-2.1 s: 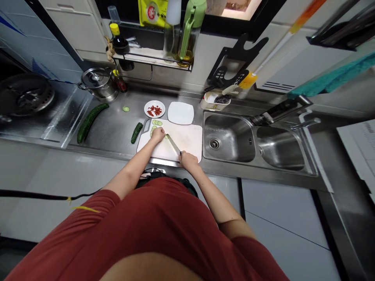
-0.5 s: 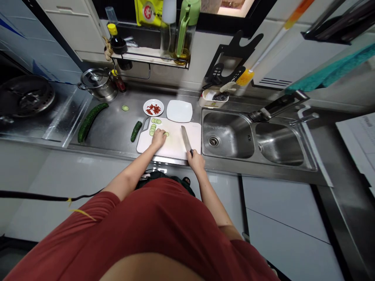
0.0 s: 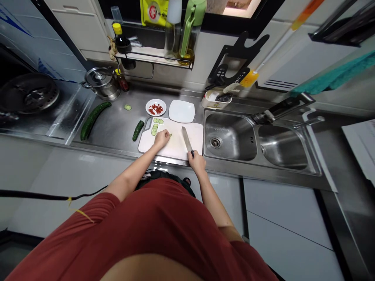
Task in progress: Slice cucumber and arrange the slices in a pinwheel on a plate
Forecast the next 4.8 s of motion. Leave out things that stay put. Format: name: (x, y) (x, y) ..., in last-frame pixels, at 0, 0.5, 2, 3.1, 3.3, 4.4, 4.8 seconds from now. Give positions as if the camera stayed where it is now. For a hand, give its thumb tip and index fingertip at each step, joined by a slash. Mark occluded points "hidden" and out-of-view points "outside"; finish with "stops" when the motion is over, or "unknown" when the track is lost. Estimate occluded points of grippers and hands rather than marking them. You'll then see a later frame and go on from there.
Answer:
kitchen knife with black handle: (188, 143) (188, 142) (188, 142) (189, 142) (188, 142) (178, 146) (177, 146)
round cucumber slice: (170, 135) (163, 139) hidden hidden hidden hidden hidden
round cucumber slice: (161, 122) (161, 122) (161, 121) (166, 124) (169, 129) (168, 134) (168, 134)
left hand: (170, 136)/(169, 136) (163, 140)/(162, 140) (159, 125)/(160, 121) (165, 124)/(164, 124) (169, 131)/(167, 130) (165, 133)/(165, 131) (165, 133)/(166, 131)
right hand: (189, 152)/(193, 154) (189, 153)/(192, 154) (190, 152)/(193, 155) (190, 152)/(193, 155) (190, 152)/(193, 155) (182, 156)/(185, 157) (182, 156)/(185, 157)

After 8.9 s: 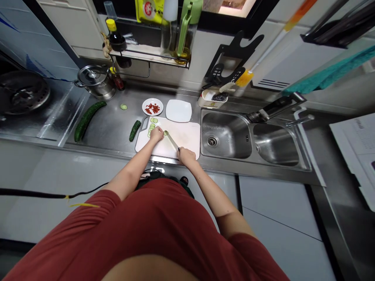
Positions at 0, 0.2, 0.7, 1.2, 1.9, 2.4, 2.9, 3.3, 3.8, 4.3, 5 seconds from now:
kitchen knife with black handle: (173, 142) (174, 142) (174, 143) (175, 144) (176, 147) (188, 144) stops
round cucumber slice: (165, 133) (165, 133) (165, 133) (165, 133) (167, 133) (166, 133) (167, 133) (163, 138) (150, 137) stops
left hand: (163, 133)/(163, 131) (163, 132)/(163, 131) (164, 132)/(163, 131) (163, 133)/(163, 131) (163, 133)/(163, 130) (165, 134)/(165, 130) (165, 133)/(165, 132) (162, 138)/(160, 138) (149, 138)/(149, 137) (147, 137)/(147, 136) (154, 123)/(153, 119)
right hand: (178, 152)/(181, 152) (178, 152)/(180, 152) (179, 151)/(181, 152) (180, 152)/(182, 153) (181, 157)/(184, 157) (190, 153)/(193, 155) stops

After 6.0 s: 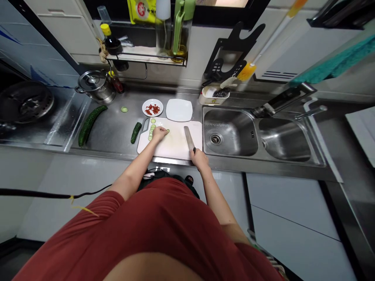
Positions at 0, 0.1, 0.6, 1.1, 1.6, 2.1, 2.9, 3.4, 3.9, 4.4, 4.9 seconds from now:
kitchen knife with black handle: (190, 140) (189, 141) (183, 143) (177, 147) (177, 146) (178, 146) (177, 145) stops
right hand: (191, 150)/(194, 153) (191, 150)/(194, 153) (187, 153)/(190, 154) (181, 156)/(185, 157) (182, 156)/(186, 156) (184, 155)/(187, 155) (182, 153)/(186, 154) stops

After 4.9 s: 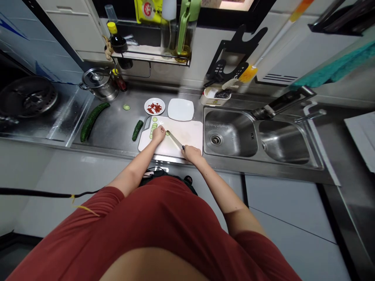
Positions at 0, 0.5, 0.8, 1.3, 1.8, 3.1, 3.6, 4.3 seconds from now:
kitchen knife with black handle: (176, 141) (180, 145) (177, 143) (178, 144) (179, 145) (192, 142) stops
right hand: (182, 150)/(185, 151) (185, 155)/(189, 155) (183, 152)/(185, 152) (183, 153)/(186, 153) (184, 155)/(187, 155) (193, 151)/(197, 154) stops

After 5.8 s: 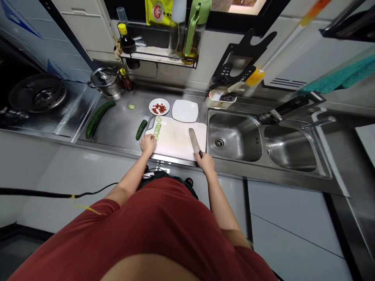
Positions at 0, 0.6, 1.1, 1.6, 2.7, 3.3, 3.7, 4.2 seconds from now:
kitchen knife with black handle: (195, 143) (196, 142) (196, 143) (196, 142) (183, 146) stops
round cucumber slice: (159, 119) (159, 119) (161, 118) (172, 135) stops
left hand: (153, 139)/(154, 138) (158, 121)/(157, 119) (162, 119)/(161, 117) (172, 133)/(174, 134) (170, 132)/(171, 131) stops
right hand: (196, 153)/(200, 157) (196, 153)/(200, 157) (197, 153)/(200, 157) (197, 153)/(200, 157) (187, 156)/(191, 159) (187, 156)/(191, 157) stops

